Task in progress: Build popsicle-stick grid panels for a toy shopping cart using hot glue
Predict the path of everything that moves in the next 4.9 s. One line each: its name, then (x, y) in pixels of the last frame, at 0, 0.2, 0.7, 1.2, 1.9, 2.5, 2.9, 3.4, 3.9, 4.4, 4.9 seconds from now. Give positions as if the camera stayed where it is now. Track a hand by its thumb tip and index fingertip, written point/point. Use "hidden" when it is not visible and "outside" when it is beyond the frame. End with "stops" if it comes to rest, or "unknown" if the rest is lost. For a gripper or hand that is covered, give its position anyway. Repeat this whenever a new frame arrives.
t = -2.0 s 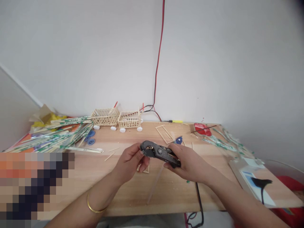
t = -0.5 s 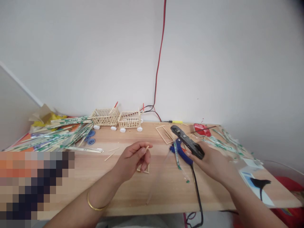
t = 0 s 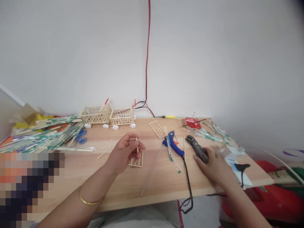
blue hot glue gun: (173, 143) (173, 143) (171, 140) (171, 141) (172, 131) (159, 141) (159, 141) (160, 141) (162, 139) (159, 146) (158, 147)
short wooden stick: (137, 146) (136, 145) (137, 140) (135, 138) (136, 140) (136, 137) (136, 137) (137, 137) (136, 136) (130, 136) (131, 136)
clear wrapper with green print: (171, 155) (171, 155) (171, 155) (169, 166) (196, 175) (202, 180) (207, 178) (209, 178) (206, 177) (203, 176) (202, 177)
left hand: (140, 142)/(137, 139) (139, 140)/(136, 137) (141, 142)/(139, 141) (139, 139)/(138, 140) (137, 139)/(140, 141) (135, 139)/(139, 139) (136, 140)/(139, 140) (136, 140)/(140, 141) (137, 140)/(138, 137) (132, 135)/(130, 138) (133, 135)/(130, 139)
right hand: (197, 155)/(204, 150) (191, 156)/(201, 147) (173, 145)/(179, 148) (180, 158)/(186, 165) (172, 136)/(169, 132) (153, 148)/(157, 148) (153, 148)/(157, 148) (153, 147)/(160, 148) (156, 144)/(156, 145) (152, 154)/(157, 152) (151, 154)/(157, 152)

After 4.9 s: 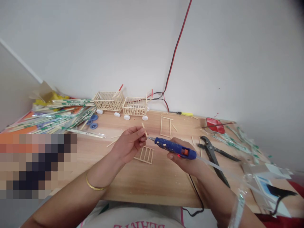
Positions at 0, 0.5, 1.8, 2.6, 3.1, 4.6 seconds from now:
blue hot glue gun: (175, 148) (185, 134) (191, 145) stops
short wooden stick: (145, 130) (143, 128) (140, 144) (138, 151) (136, 151) (138, 153)
ladder-like stick grid panel: (143, 154) (143, 154) (143, 154) (139, 155) (137, 155) (140, 153)
left hand: (147, 130)/(144, 134) (144, 128)/(142, 131) (141, 144)/(141, 144) (133, 158)/(134, 149) (133, 159)/(133, 156) (131, 158)/(133, 158)
right hand: (165, 154)/(172, 153) (180, 142)/(186, 138) (144, 148)/(140, 150) (140, 155)/(137, 156) (138, 157)/(136, 157) (147, 142)/(144, 141)

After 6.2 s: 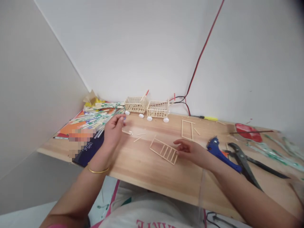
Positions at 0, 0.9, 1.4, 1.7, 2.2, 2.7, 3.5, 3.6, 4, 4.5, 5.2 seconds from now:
short wooden stick: (137, 139) (150, 141) (154, 148) (157, 153) (166, 154) (154, 147) (155, 147) (155, 147) (154, 148) (150, 143) (159, 139)
left hand: (123, 119)/(124, 117) (153, 143)/(153, 139) (156, 147)/(157, 146) (160, 158)/(159, 155) (152, 158)/(155, 158) (151, 154)/(152, 152) (152, 152)/(153, 155) (152, 152)/(153, 154) (153, 152)/(153, 154) (150, 148)/(153, 146) (161, 137)/(160, 136)
right hand: (175, 154)/(173, 146) (197, 155)/(192, 154) (238, 165)/(231, 162) (188, 156)/(182, 154) (171, 152)/(168, 154) (157, 147)/(154, 149) (159, 142)/(157, 142) (157, 144)/(156, 145) (155, 147)/(155, 149) (160, 140)/(158, 142) (249, 160)/(249, 157)

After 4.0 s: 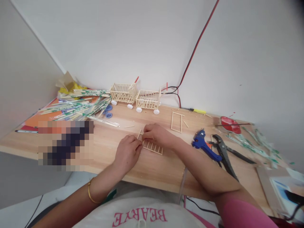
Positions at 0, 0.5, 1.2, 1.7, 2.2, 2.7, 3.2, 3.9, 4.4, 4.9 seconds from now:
black metal cutting pliers: (223, 149) (223, 149) (225, 154) (224, 153) (233, 149) (180, 153) (177, 154) (175, 152) (184, 142) (177, 153)
short wooden stick: (143, 141) (139, 136) (148, 132) (147, 131) (150, 133) (174, 148) (169, 150) (167, 149) (169, 146) (172, 149)
left hand: (141, 145)/(142, 147) (138, 142)/(142, 138) (151, 130)/(150, 129) (148, 130)/(147, 127) (152, 132)/(152, 132) (172, 151)/(175, 153) (170, 152)/(179, 148) (166, 151)/(166, 156) (170, 147)/(169, 151) (169, 152)/(170, 150)
right hand: (144, 140)/(144, 141) (150, 132)/(147, 135) (232, 150)/(231, 148) (222, 159)/(232, 147) (234, 159)/(232, 149) (191, 167)/(187, 149) (191, 167)/(187, 151) (185, 164)/(188, 159) (188, 155)/(195, 159) (186, 165)/(187, 157)

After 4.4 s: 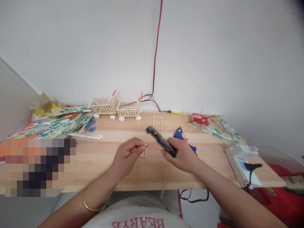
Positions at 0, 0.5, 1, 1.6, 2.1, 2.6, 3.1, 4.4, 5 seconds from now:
black metal cutting pliers: (161, 141) (157, 152) (154, 152) (153, 152) (153, 151) (154, 152) (155, 153) (156, 144) (158, 151)
left hand: (145, 147)/(146, 151) (144, 151)/(146, 150) (142, 151)/(144, 151) (140, 152)/(143, 152) (140, 151)/(144, 150) (139, 151)/(142, 157) (139, 151)/(145, 153) (143, 146)/(147, 148) (143, 149)/(149, 150)
right hand: (164, 151)/(170, 153) (163, 160)/(164, 153) (161, 159)/(163, 151) (159, 158)/(163, 152) (160, 157)/(164, 152) (160, 160)/(165, 154) (160, 161)/(165, 155) (159, 154)/(167, 152) (161, 161)/(165, 152)

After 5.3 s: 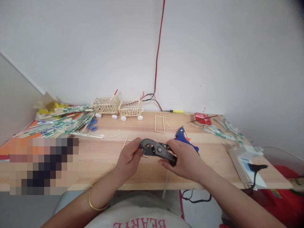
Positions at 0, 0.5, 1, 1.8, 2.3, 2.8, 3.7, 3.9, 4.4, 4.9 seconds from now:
black metal cutting pliers: (159, 151) (157, 149) (162, 142) (156, 148) (159, 142) (174, 144) (155, 146) (155, 146) (154, 147) (163, 140)
short wooden stick: (147, 146) (145, 145) (145, 143) (144, 143) (143, 141) (135, 137) (121, 129) stops
short wooden stick: (115, 136) (115, 136) (115, 136) (115, 136) (115, 136) (124, 138) (144, 142) (143, 142) (143, 142) (145, 141)
left hand: (144, 149)/(148, 152) (143, 147)/(147, 150) (143, 144)/(148, 146) (143, 145)/(147, 147) (139, 141)/(142, 142) unknown
right hand: (161, 160)/(167, 153) (160, 156)/(167, 151) (163, 154)/(171, 149) (159, 156)/(166, 150) (161, 152)/(170, 152) (174, 153)/(181, 153) (157, 158)/(162, 146) (158, 157)/(163, 147) (157, 156)/(165, 151) (162, 152)/(170, 147)

